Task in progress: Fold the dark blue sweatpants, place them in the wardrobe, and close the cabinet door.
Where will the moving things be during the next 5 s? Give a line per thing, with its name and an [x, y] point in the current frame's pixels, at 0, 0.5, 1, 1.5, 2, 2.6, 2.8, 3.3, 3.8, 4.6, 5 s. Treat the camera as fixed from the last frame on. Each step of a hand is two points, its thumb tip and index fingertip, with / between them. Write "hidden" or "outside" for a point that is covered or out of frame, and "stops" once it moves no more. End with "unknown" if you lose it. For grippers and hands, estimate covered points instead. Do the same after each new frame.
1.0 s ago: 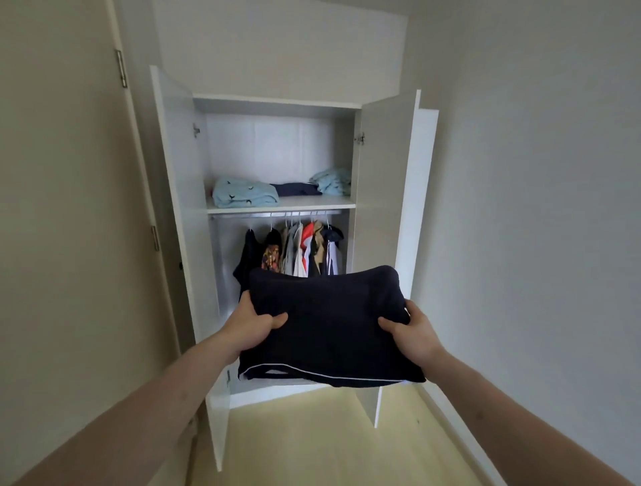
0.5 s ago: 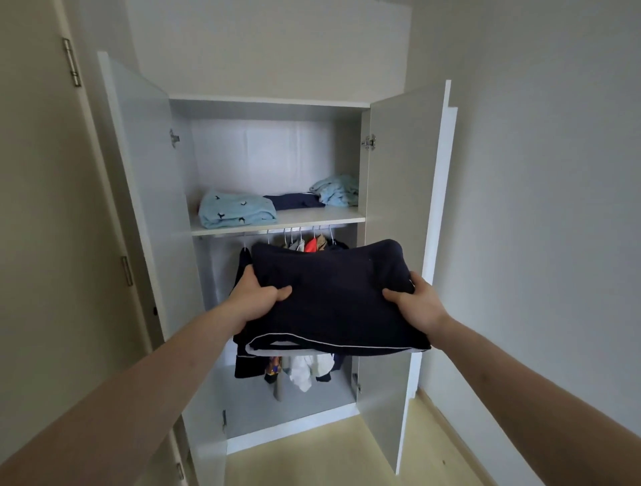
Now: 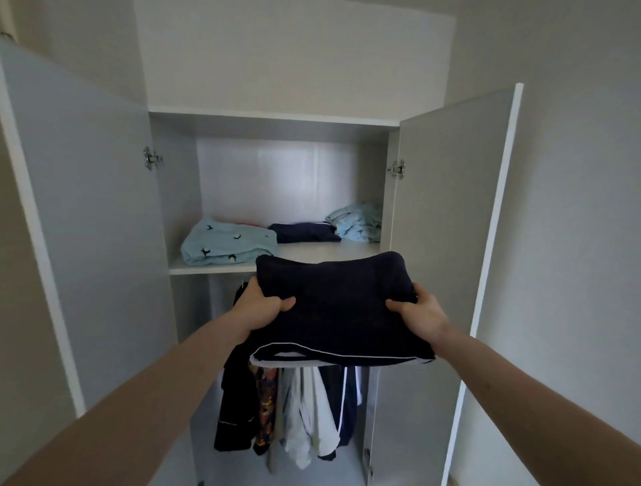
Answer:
dark blue folded sweatpants: [339, 309] [333, 263] [321, 234] [316, 241] stops
white wardrobe door with black knob: [105, 291] [105, 291] [105, 291] [105, 291] [105, 291] [105, 291] [105, 291] [125, 301] [143, 273] [220, 238] [245, 227]
white wardrobe door with black knob: [436, 281] [436, 281] [436, 281] [436, 281] [436, 281] [436, 281] [436, 281] [436, 281] [436, 281] [436, 281] [424, 245]
left hand: [296, 298]/[272, 277] [300, 255]/[290, 242] [291, 227]/[283, 221] [306, 243]/[299, 232] [300, 260]/[297, 242] [236, 314]/[229, 292] [166, 352]/[146, 311] [92, 329]/[57, 311] [159, 309]/[145, 295] [281, 276]/[264, 225] [282, 273]/[278, 224]
right hand: [387, 301]/[392, 286] [370, 256]/[370, 250] [348, 228]/[352, 222] [330, 245]/[334, 239] [324, 254]/[330, 245] [301, 299]/[302, 275] [294, 327]/[293, 298] [297, 342]/[295, 310] [304, 318]/[308, 290] [445, 284]/[483, 257] [458, 279]/[467, 264]

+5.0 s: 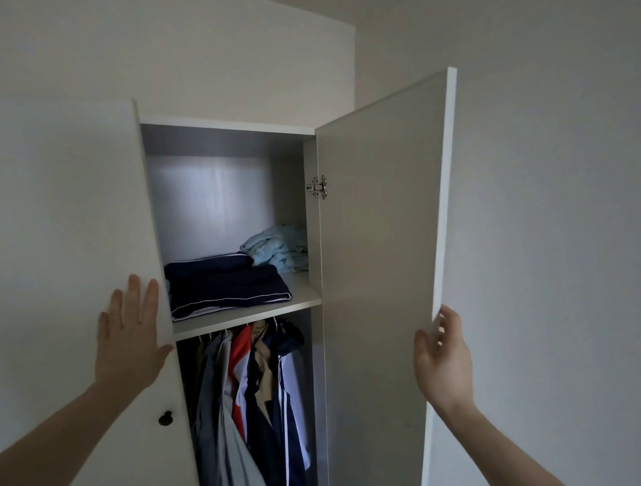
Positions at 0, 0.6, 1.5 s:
white wardrobe door with black knob: [85, 301] [55, 312] [70, 324]
white wardrobe door with black knob: [379, 301] [302, 286] [269, 283]
left hand: [170, 358]/[152, 284] [150, 357]/[132, 293] [132, 365]/[134, 301]
right hand: [422, 332]/[430, 311] [266, 356]/[289, 299] [198, 344]/[200, 296]

